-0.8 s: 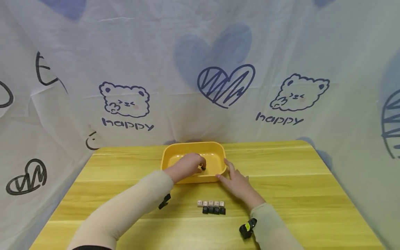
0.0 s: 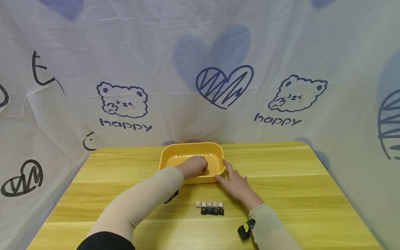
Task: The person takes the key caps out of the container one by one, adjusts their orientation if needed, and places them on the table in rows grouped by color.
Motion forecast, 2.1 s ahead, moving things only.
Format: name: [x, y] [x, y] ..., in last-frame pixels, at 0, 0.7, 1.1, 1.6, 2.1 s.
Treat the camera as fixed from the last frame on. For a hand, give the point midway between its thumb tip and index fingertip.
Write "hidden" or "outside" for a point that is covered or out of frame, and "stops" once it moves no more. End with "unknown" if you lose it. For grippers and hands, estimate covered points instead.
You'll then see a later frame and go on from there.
black keycap: [205, 169] [204, 169] [203, 184] [198, 202] [197, 210]
left hand: [200, 168] [205, 169] [203, 182] [198, 200] [197, 206]

